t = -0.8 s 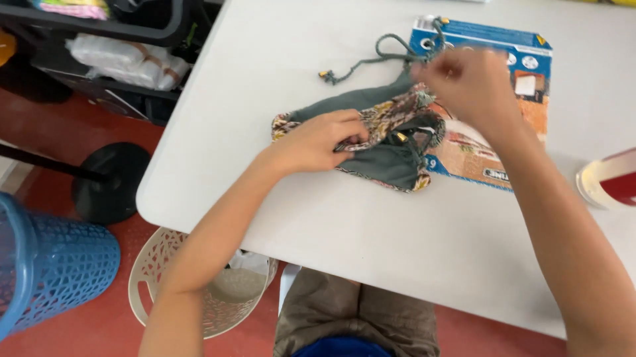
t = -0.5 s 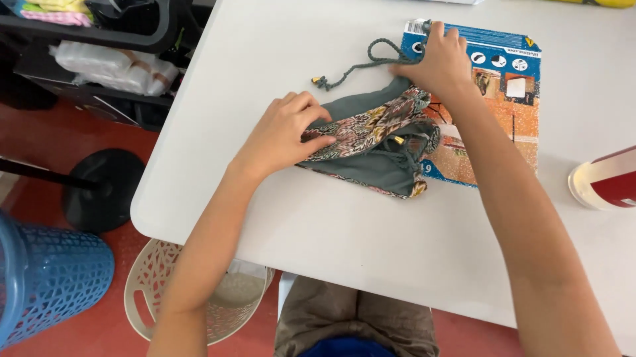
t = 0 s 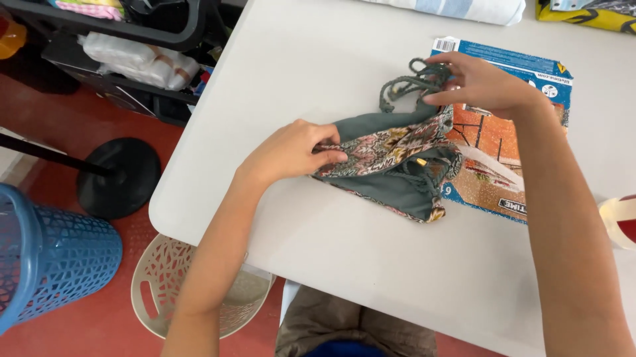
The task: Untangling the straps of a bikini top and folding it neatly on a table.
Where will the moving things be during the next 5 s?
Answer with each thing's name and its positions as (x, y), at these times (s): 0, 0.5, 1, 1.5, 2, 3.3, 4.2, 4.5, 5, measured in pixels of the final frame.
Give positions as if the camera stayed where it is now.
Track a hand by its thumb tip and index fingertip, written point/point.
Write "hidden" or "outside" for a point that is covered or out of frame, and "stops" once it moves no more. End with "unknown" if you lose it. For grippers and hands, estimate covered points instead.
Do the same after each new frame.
patterned bikini piece with green lining and ties: (388, 156) (389, 158) (389, 164) (394, 175) (394, 175) (395, 171) (377, 163) (378, 161) (381, 157)
left hand: (343, 157)/(331, 155) (341, 175)/(339, 170) (342, 182)/(340, 175) (342, 175)/(342, 170) (342, 173)/(341, 168) (341, 153)/(339, 153) (340, 147)/(339, 157) (339, 151)/(343, 158) (366, 171)/(363, 134)
right hand: (431, 92)/(427, 60) (423, 108)/(426, 68) (399, 117)/(405, 87) (392, 143)/(393, 151) (358, 118)/(355, 97) (488, 268)/(440, 227) (404, 196)/(390, 186) (391, 189)/(392, 182) (389, 181)/(385, 182)

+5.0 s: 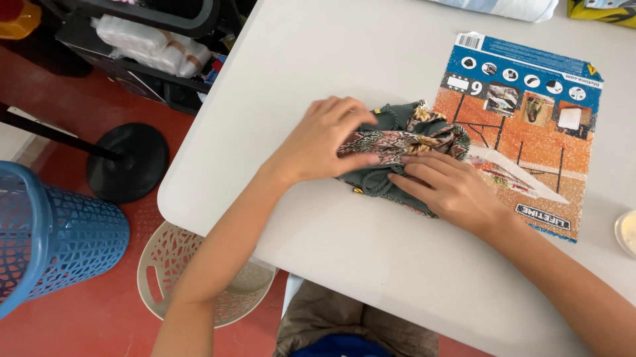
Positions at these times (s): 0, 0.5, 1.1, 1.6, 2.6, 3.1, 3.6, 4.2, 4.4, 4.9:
patterned bikini piece with green lining and ties: (396, 153) (394, 155) (379, 142) (424, 151) (412, 147) (413, 149) (414, 154) (407, 143) (407, 115) (411, 23)
left hand: (379, 167)/(378, 129) (389, 153)/(393, 148) (329, 138)/(310, 119) (470, 140)/(468, 127) (443, 203)/(456, 181) (437, 186)/(446, 158) (430, 183)/(426, 183) (428, 119)/(399, 116) (430, 83)/(399, 75) outside/(372, 4)
right hand: (403, 178)/(398, 179) (408, 172)/(404, 148) (392, 155)/(402, 123) (444, 155)/(444, 94) (413, 110)/(424, 114) (410, 101)/(398, 99) (412, 100)/(401, 93) (421, 89)/(414, 77) (419, 63)/(414, 49) outside

